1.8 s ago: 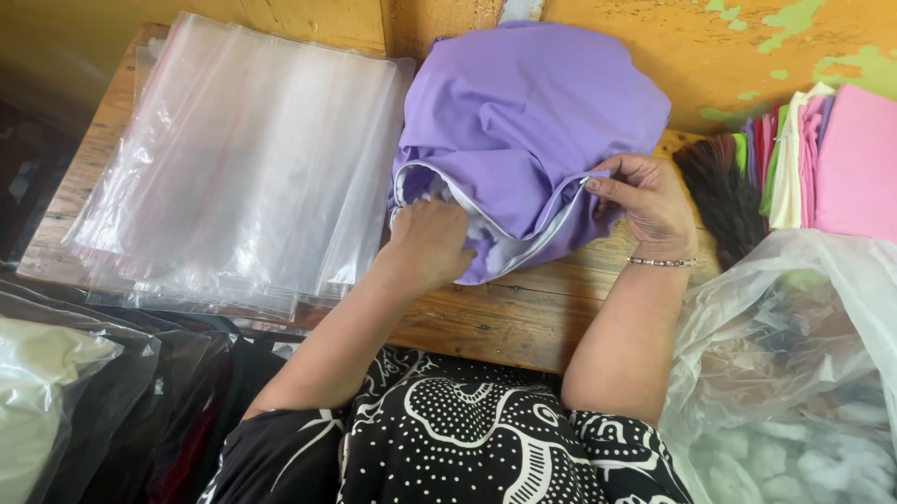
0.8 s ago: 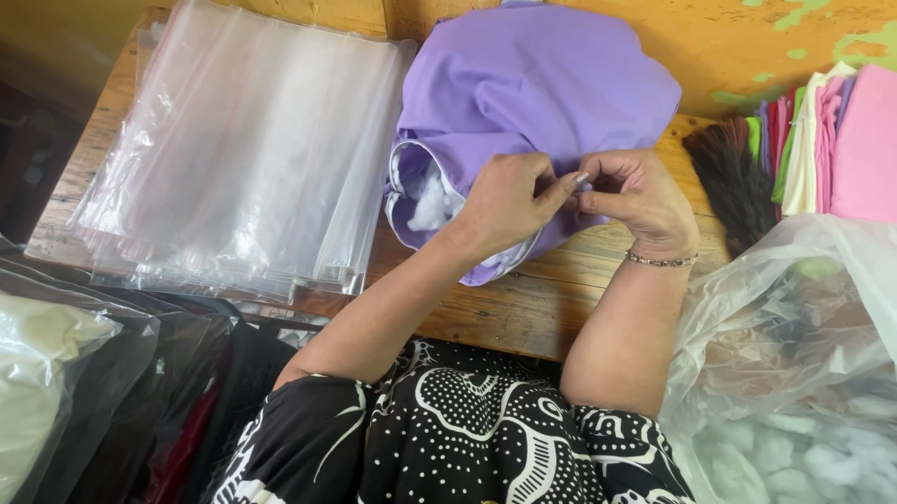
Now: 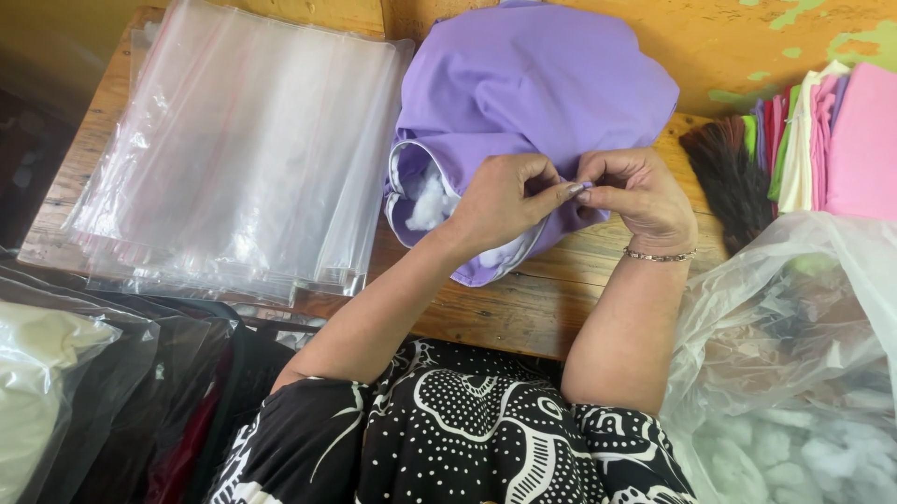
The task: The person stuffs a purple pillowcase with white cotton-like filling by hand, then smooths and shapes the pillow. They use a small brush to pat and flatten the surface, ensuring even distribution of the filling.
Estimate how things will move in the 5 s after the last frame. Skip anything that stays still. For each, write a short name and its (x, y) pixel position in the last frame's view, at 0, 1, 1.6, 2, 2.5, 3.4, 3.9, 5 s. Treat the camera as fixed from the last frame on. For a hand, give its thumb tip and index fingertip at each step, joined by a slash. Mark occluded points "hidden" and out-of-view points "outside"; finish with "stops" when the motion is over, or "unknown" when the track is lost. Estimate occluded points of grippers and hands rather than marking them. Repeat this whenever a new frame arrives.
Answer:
purple stuffed pillowcase: (530, 129) (572, 129) (576, 133) (566, 146) (506, 181) (547, 198) (553, 220) (543, 159)
left hand: (570, 189)/(559, 194) (441, 219)/(435, 239) (461, 241)/(449, 252) (512, 231)/(519, 164) (583, 325)/(612, 300) (518, 213)/(513, 205) (547, 234)/(524, 227) (504, 121)/(479, 110)
right hand: (573, 203)/(580, 199) (769, 166)/(775, 177) (789, 169)/(793, 187) (610, 167)/(641, 119) (681, 92)/(713, 65) (542, 158)/(544, 139) (548, 159)/(554, 149) (735, 118)/(735, 122)

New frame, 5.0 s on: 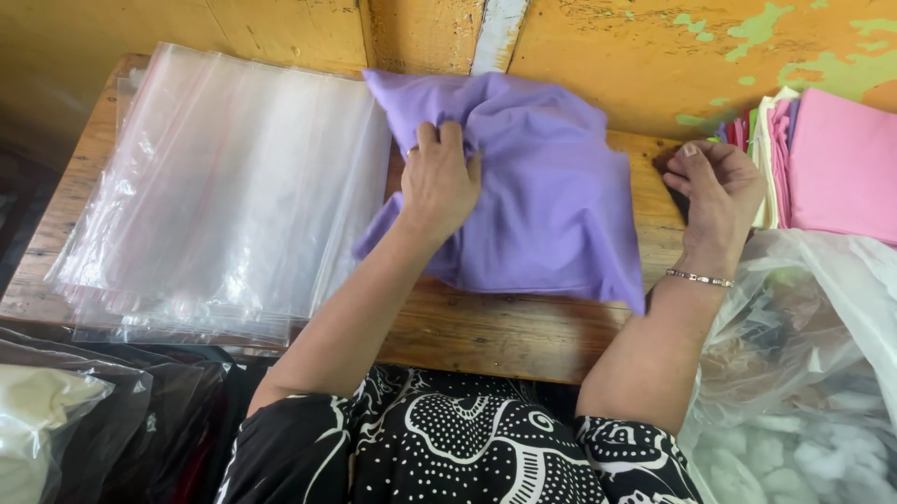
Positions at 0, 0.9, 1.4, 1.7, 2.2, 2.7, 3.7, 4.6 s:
purple stuffed pillowcase: (516, 189) (507, 227) (494, 228) (504, 222) (499, 215) (504, 198) (520, 204) (516, 201)
left hand: (477, 155)/(453, 145) (509, 212)/(504, 212) (499, 215)/(486, 177) (501, 211)/(485, 199) (518, 228)/(490, 155) (518, 235)/(492, 159) (515, 192)/(511, 171) (507, 187)/(506, 176)
right hand: (688, 146)/(689, 149) (524, 201)/(537, 205) (511, 232)/(520, 227) (556, 206)/(570, 201) (572, 182)/(585, 182) (543, 209)/(563, 179) (535, 205)/(585, 161) (547, 207)/(567, 191)

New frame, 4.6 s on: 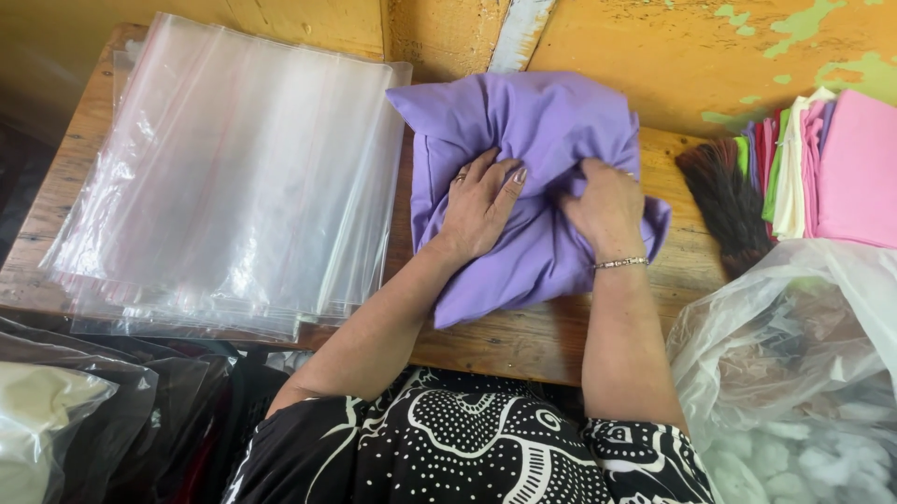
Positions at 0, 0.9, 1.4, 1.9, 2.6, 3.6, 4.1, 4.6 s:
purple stuffed pillowcase: (527, 190) (534, 178) (550, 167) (596, 179) (573, 172) (611, 206) (557, 203) (545, 209)
left hand: (520, 176)/(518, 164) (517, 175)/(512, 154) (503, 196)/(497, 187) (563, 223)/(563, 199) (516, 221)/(508, 200) (542, 190)/(531, 136) (516, 223)/(504, 218) (509, 227)/(500, 215)
right hand: (558, 197)/(580, 180) (520, 252)/(521, 202) (555, 231)/(548, 199) (687, 208)/(685, 171) (558, 193)/(572, 163) (632, 187)/(683, 190) (564, 182)/(579, 154) (543, 198)/(547, 164)

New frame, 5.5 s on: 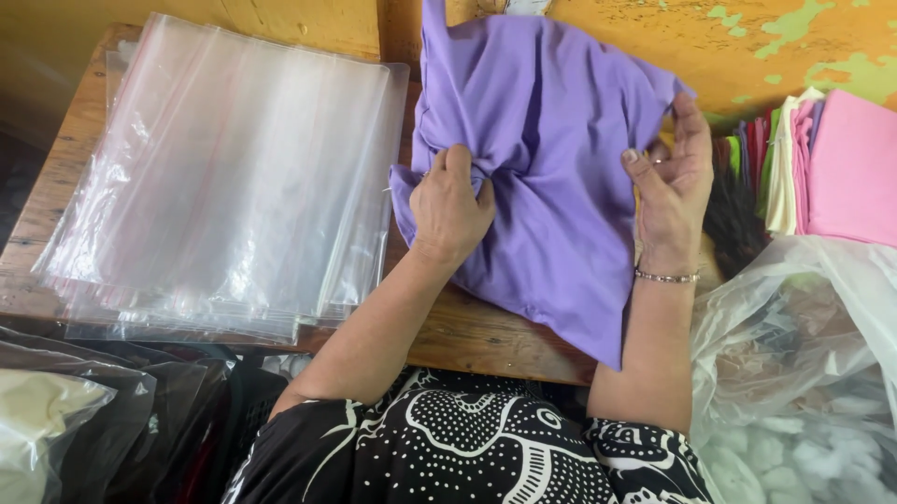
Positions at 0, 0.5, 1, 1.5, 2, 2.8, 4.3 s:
purple stuffed pillowcase: (540, 179) (520, 163) (513, 159) (507, 156) (511, 154) (507, 156) (532, 150)
left hand: (486, 188)/(467, 175) (513, 203)/(497, 155) (486, 187)/(476, 172) (528, 211)/(511, 153) (514, 203)/(500, 150) (494, 203)/(489, 160) (483, 222)/(489, 206)
right hand: (625, 150)/(685, 96) (531, 217)/(543, 186) (549, 191)/(560, 166) (545, 219)/(549, 196) (544, 226)/(554, 201) (559, 214)/(552, 186) (571, 219)/(584, 203)

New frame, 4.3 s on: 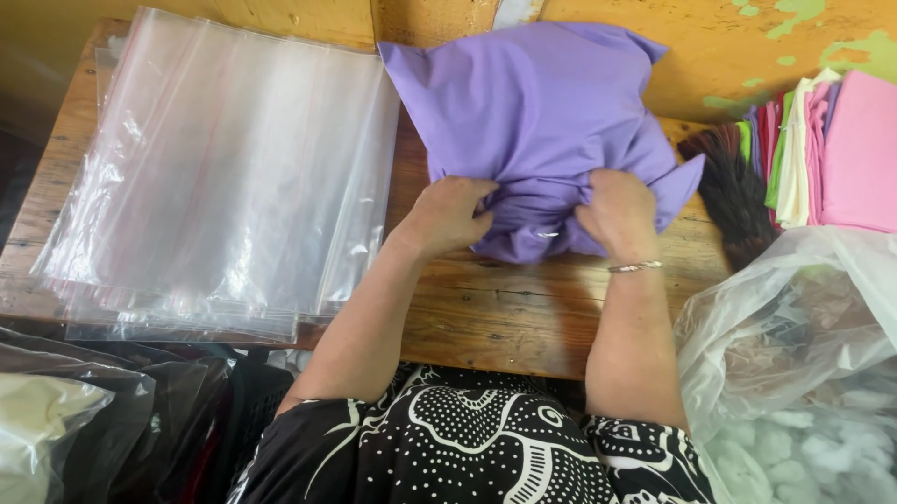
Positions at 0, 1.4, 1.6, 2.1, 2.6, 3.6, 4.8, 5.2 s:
purple stuffed pillowcase: (540, 140) (553, 166) (566, 177) (542, 175) (528, 173) (551, 177) (551, 179) (553, 192)
left hand: (489, 215)/(496, 198) (498, 213)/(489, 196) (515, 227)/(500, 224) (503, 214)/(486, 201) (530, 204)/(506, 125) (519, 181)/(493, 134) (533, 222)/(502, 211) (534, 206)/(517, 155)
right hand: (579, 211)/(593, 194) (535, 202)/(538, 176) (585, 176)/(621, 131) (582, 178)/(587, 143) (578, 181)/(577, 176) (650, 150)/(705, 136) (626, 165)/(660, 131) (636, 161)/(660, 165)

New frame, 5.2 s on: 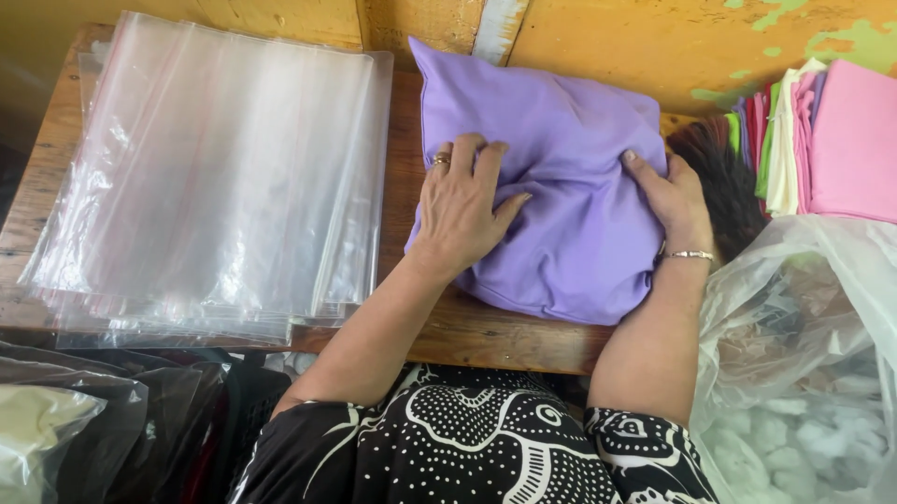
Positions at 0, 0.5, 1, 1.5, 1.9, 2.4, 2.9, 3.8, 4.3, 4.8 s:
purple stuffed pillowcase: (541, 188) (526, 201) (532, 211) (542, 211) (511, 215) (504, 222) (509, 223) (500, 224) (500, 222) (508, 209)
left hand: (522, 201)/(503, 151) (523, 228)/(510, 203) (536, 263)/(509, 251) (538, 199)/(506, 137) (517, 188)/(499, 173) (537, 193)/(517, 197) (527, 206)/(512, 198) (528, 179)/(507, 126) (535, 200)/(540, 169) (527, 165)/(516, 114)
right hand: (623, 154)/(648, 158) (549, 157)/(587, 119) (593, 177)/(585, 147) (572, 190)/(590, 140) (541, 211)/(574, 143) (552, 179)/(549, 155) (558, 176)/(566, 152) (534, 186)/(559, 106) (577, 154)/(581, 169) (562, 199)/(590, 119)

